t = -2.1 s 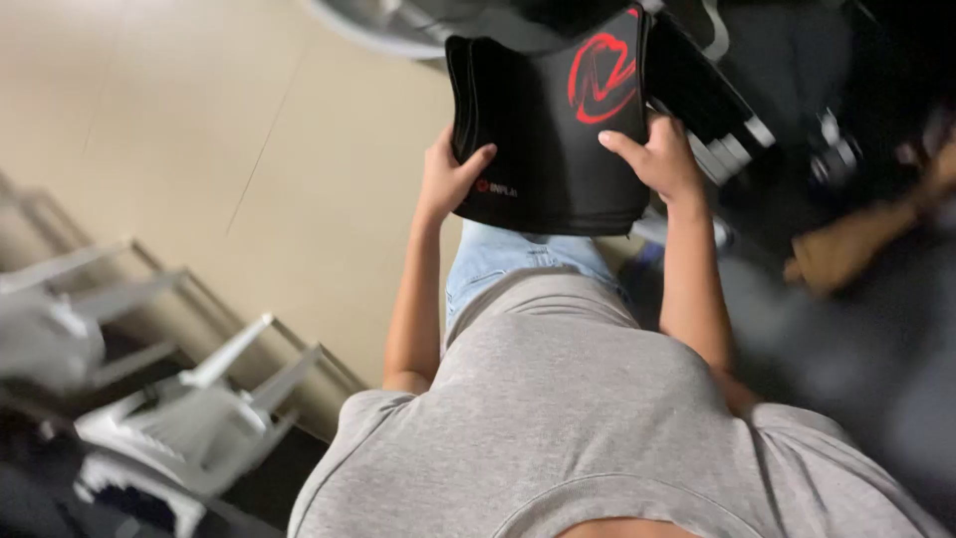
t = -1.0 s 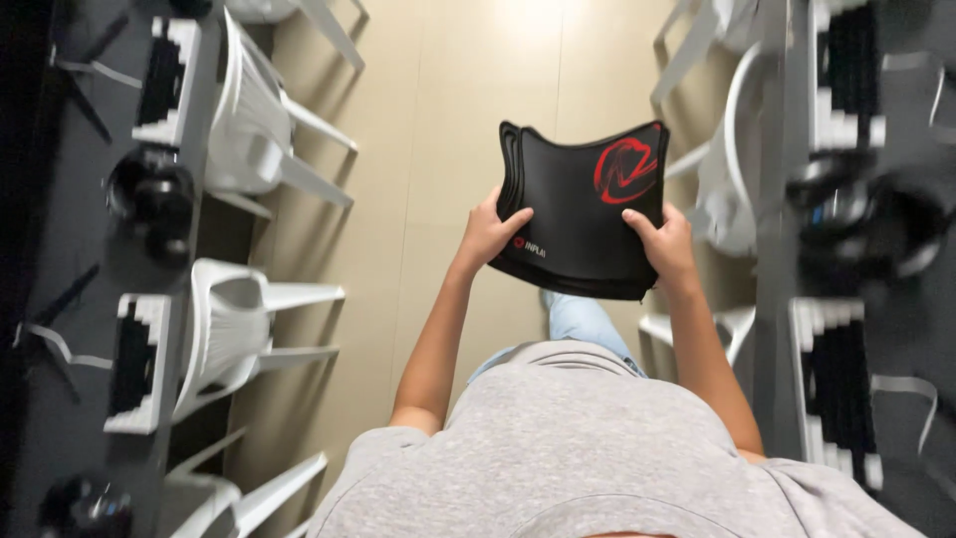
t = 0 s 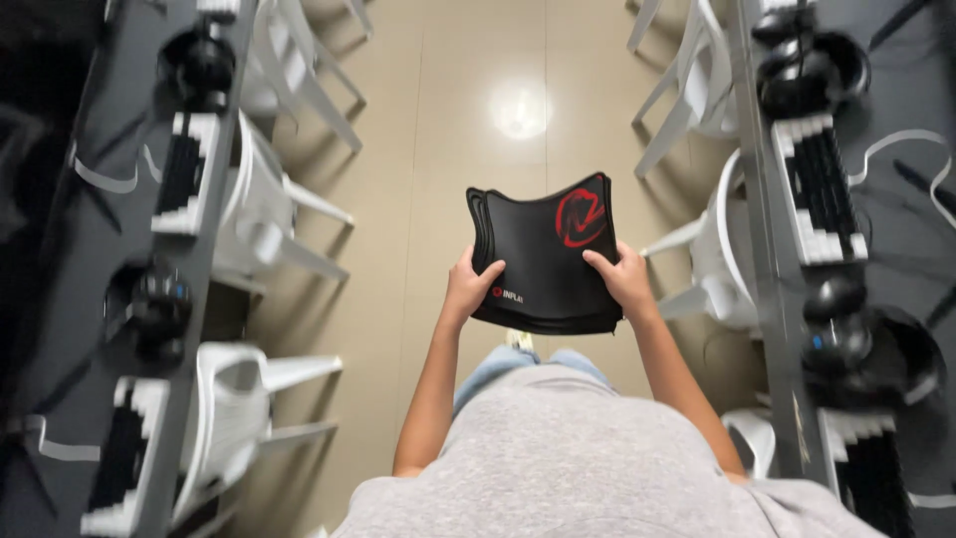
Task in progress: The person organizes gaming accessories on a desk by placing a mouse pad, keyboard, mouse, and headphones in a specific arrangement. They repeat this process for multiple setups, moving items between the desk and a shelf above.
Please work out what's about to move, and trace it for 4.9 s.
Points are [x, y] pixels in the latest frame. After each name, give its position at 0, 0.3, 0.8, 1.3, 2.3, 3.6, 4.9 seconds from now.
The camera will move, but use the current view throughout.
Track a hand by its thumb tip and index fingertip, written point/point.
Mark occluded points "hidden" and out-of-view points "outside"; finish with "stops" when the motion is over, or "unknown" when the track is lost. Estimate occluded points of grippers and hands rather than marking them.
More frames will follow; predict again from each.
stack of black mouse pads: [544, 257] [548, 240] [510, 234] [439, 178] outside [668, 8] [668, 8]
left hand: [501, 263]/[488, 250] [505, 241]/[493, 230] [469, 245]/[458, 235] [409, 205]/[391, 195] outside outside outside
right hand: [586, 254]/[590, 245] [593, 235]/[602, 228] [550, 222]/[557, 212] [480, 158]/[485, 146] outside outside outside

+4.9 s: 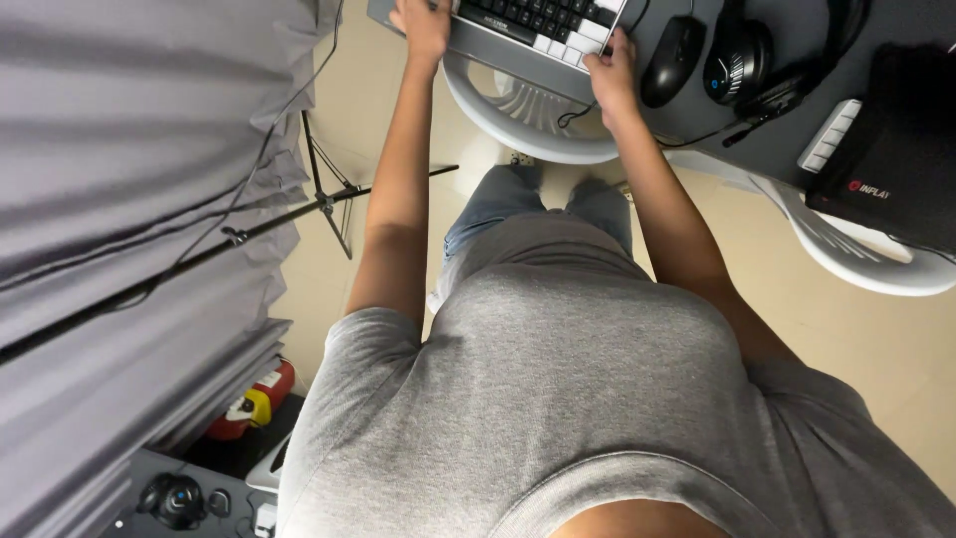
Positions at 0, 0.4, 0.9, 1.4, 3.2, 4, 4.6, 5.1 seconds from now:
black and white keyboard: [530, 18] outside outside outside outside stops
black headphones with microphone: [777, 57] [777, 57] [777, 57] [777, 57] [844, 57] outside outside outside
left hand: outside outside outside outside [684, 80]/[671, 5] [714, 29]/outside [721, 83]/[729, 64] [723, 64]/[724, 37]
right hand: [586, 54]/[613, 22] [591, 38]/[607, 10] [586, 30]/[604, 3] [582, 26]/outside [702, 103]/[742, 45] [738, 44]/[764, 28] [748, 97]/[765, 87] [774, 85]/[780, 79]

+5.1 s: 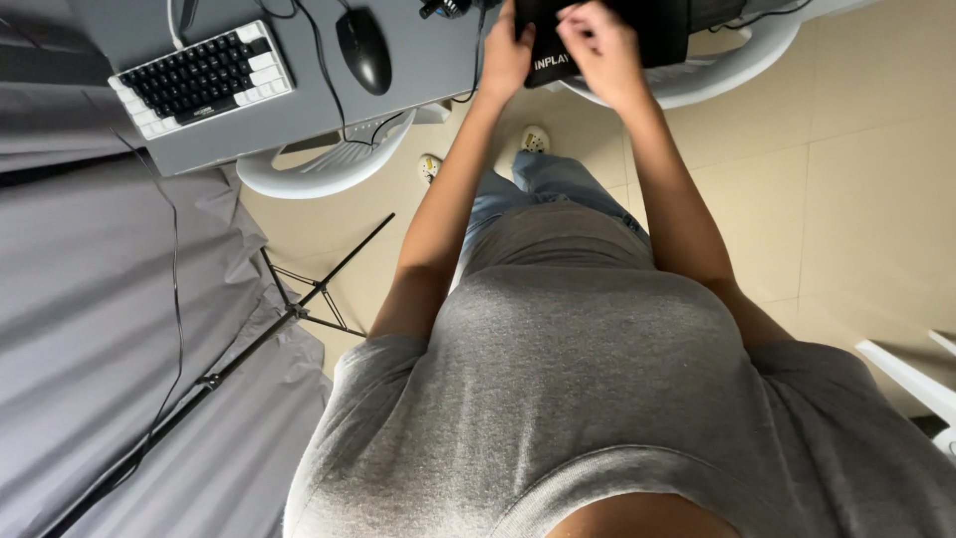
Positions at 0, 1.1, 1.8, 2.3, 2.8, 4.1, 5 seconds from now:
black mouse pad with red logo: [600, 30] [420, 51] [414, 58] [390, 54] hidden [443, 25] [442, 29]
black wired mouse: [364, 51] hidden [389, 38] [373, 33] [372, 37] [411, 28] [411, 28]
left hand: [530, 20]/outside [364, 38]/[347, 28] [429, 46]/[371, 17] [410, 40]/[376, 14] [412, 49]/[388, 18] [424, 56]/[409, 37] [405, 64]/[398, 58]
right hand: [563, 28]/[567, 18] [551, 2]/outside [487, 7]/[492, 14] outside unknown

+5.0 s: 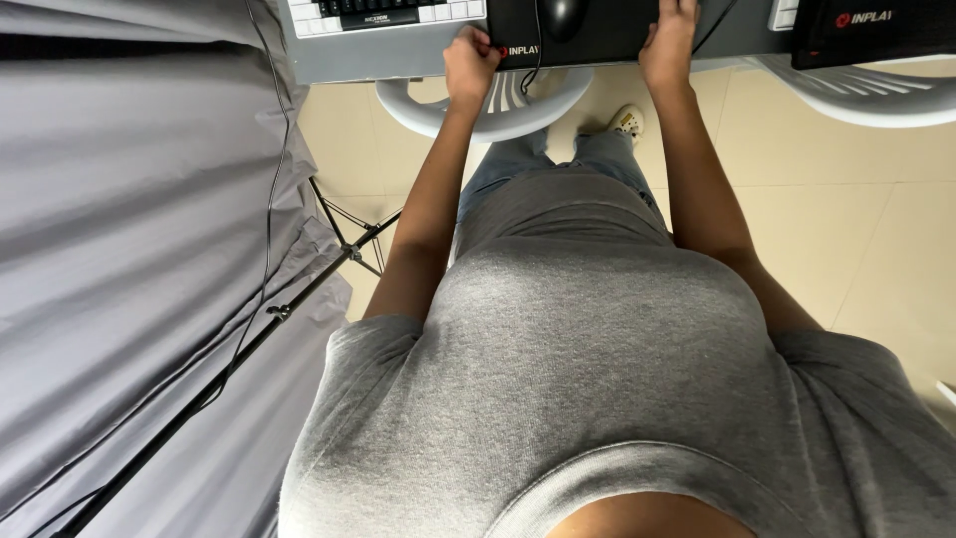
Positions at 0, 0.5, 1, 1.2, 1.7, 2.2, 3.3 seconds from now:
black mouse pad with red logo: [572, 21] [605, 33] [605, 33] [605, 33] [605, 33] [605, 33] [622, 44]
black and white keyboard: [385, 10] [410, 21] [437, 25] [455, 24] [446, 26] [440, 23] [412, 21]
left hand: [491, 48]/[485, 41] [419, 31]/[392, 25] unknown
right hand: [663, 22]/outside [511, 25]/[526, 7] [518, 24]/[533, 17] [519, 34]/[532, 16] [510, 27]/[527, 16] [508, 20]/[522, 7] [550, 75]/[547, 55]

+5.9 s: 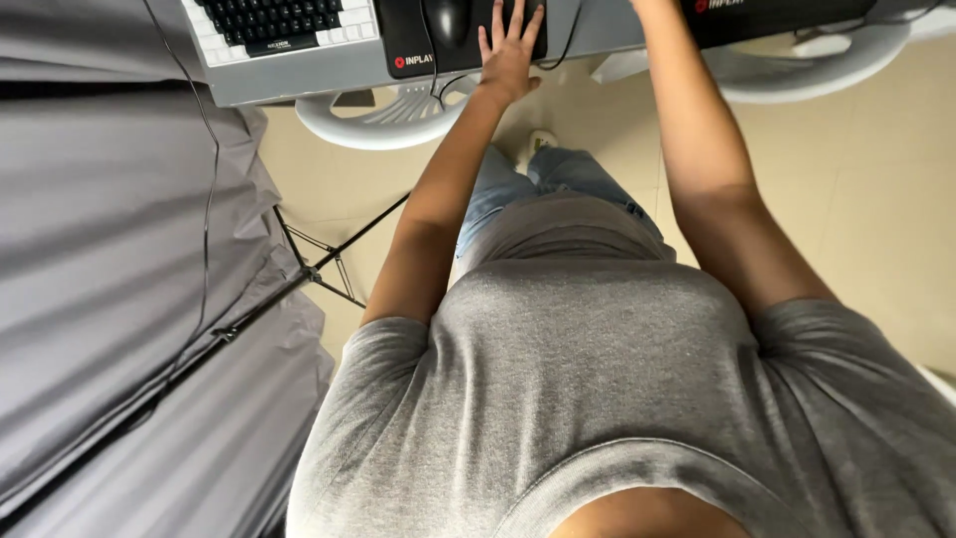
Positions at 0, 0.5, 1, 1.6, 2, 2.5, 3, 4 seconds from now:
left hand: [540, 83]/[540, 6] [508, 42]/outside [426, 15]/outside [517, 21]/outside [486, 47]/outside outside unknown

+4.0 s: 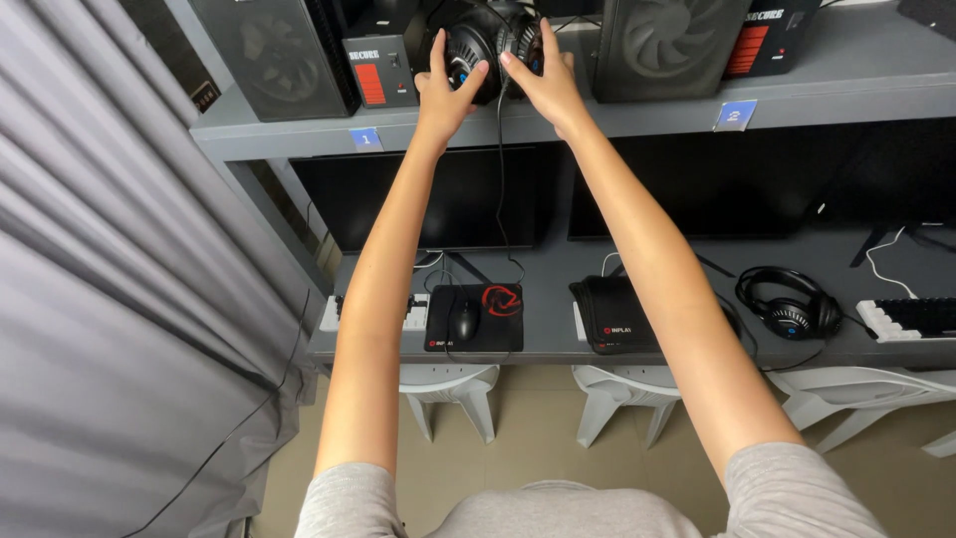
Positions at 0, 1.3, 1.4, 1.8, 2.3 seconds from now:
black headphones with microphone: [490, 42] [482, 54] [484, 77] hidden hidden
left hand: [485, 67]/[439, 29] [494, 126]/[466, 77] [500, 140]/[470, 92] [528, 219]/[503, 171] [576, 379]/[577, 350]
right hand: [505, 59]/[549, 19] [496, 107]/[524, 66] [494, 120]/[523, 77] [530, 204]/[558, 160] [600, 353]/[615, 311]

